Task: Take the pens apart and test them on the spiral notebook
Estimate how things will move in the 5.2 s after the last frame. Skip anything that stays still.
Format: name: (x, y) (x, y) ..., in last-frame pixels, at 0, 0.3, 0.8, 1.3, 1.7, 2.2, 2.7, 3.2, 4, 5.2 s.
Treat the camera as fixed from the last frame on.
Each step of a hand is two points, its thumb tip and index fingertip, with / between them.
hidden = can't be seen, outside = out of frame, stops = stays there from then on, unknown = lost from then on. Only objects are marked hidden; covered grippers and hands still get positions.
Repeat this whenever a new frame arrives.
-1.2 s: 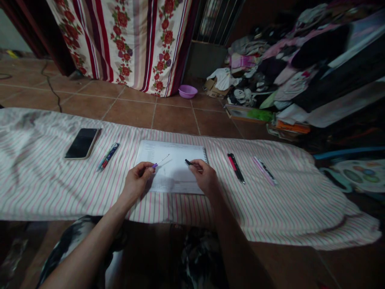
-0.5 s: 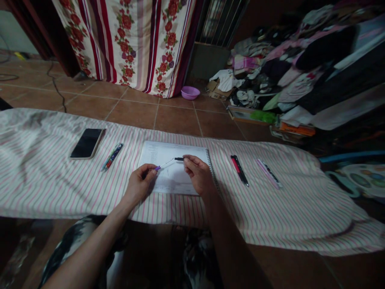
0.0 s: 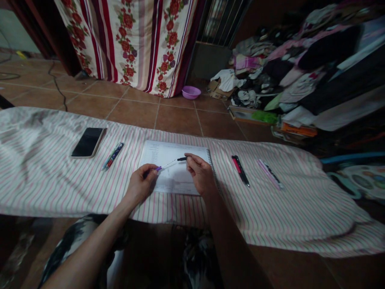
black pen grip section: (182, 159) (181, 160) (179, 162) (179, 163) (177, 164) (171, 167) stops
right hand: (188, 159)/(185, 155) (187, 160)/(185, 156) (185, 161)/(183, 157) (184, 162)/(182, 157) (181, 164)/(180, 160) (174, 167)/(174, 162) (172, 169)/(171, 163) (172, 167)/(171, 163) (173, 166)/(170, 160) (169, 169)/(172, 161)

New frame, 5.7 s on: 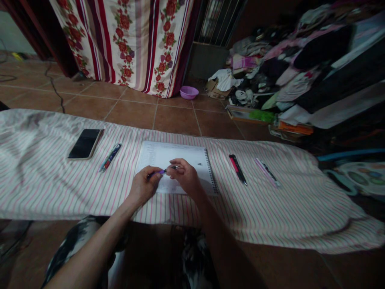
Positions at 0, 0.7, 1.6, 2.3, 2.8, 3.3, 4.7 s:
right hand: (167, 170)/(170, 165) (168, 171)/(168, 167) (168, 172)/(166, 172) (165, 173)/(164, 173) (165, 173)/(163, 171) (165, 171)/(163, 168) (167, 168)/(168, 169)

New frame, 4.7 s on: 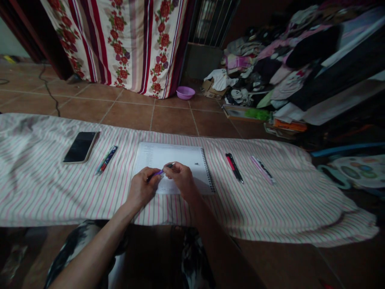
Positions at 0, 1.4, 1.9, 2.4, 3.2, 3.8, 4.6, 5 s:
right hand: (164, 168)/(165, 169) (163, 168)/(162, 168) (166, 166)/(163, 165) (167, 166)/(169, 175) (167, 168)/(165, 171) (167, 168)/(164, 170) (166, 168)/(166, 172) (181, 162)/(180, 158)

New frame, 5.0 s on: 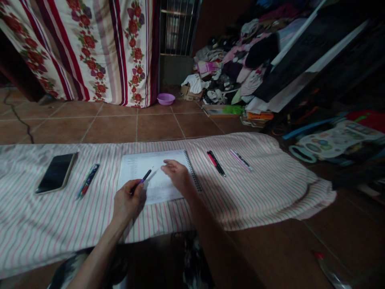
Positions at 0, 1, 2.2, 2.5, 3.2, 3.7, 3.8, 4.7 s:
small metal pen tip cone: (177, 166) (166, 163) (154, 172) stops
right hand: (163, 168)/(163, 164) (167, 166)/(165, 164) (156, 171)/(155, 169) (155, 172)/(155, 170) (154, 173)/(154, 173) (153, 171)/(156, 176) (154, 170)/(154, 173) (153, 173)/(152, 170)

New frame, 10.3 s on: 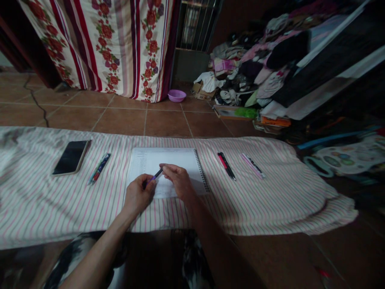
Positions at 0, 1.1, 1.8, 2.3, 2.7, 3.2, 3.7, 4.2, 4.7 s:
purple pen barrel with ink refill: (153, 177) (156, 171) (165, 173) (168, 173) (168, 173) (168, 174) stops
black pen grip section: (158, 173) (168, 166) (172, 164) (171, 164) (172, 163) (171, 163) (170, 165) (170, 164) (168, 166)
small metal pen tip cone: (162, 168) hidden hidden hidden hidden (172, 160) (172, 161) (172, 159) (169, 161)
left hand: (154, 180)/(154, 181) (147, 176)/(148, 173) (160, 184)/(161, 174) (164, 186)/(166, 175) (165, 186)/(166, 177) (167, 191)/(169, 180) (167, 193)/(169, 180) (166, 195)/(168, 181) (167, 194)/(168, 184)
right hand: (163, 167)/(160, 166) (172, 161)/(172, 162) (173, 160)/(174, 161) (173, 160)/(173, 161) (173, 161)/(174, 162) (173, 160)/(176, 161) (171, 161)/(176, 163) (172, 161)/(176, 164) (171, 162)/(172, 166)

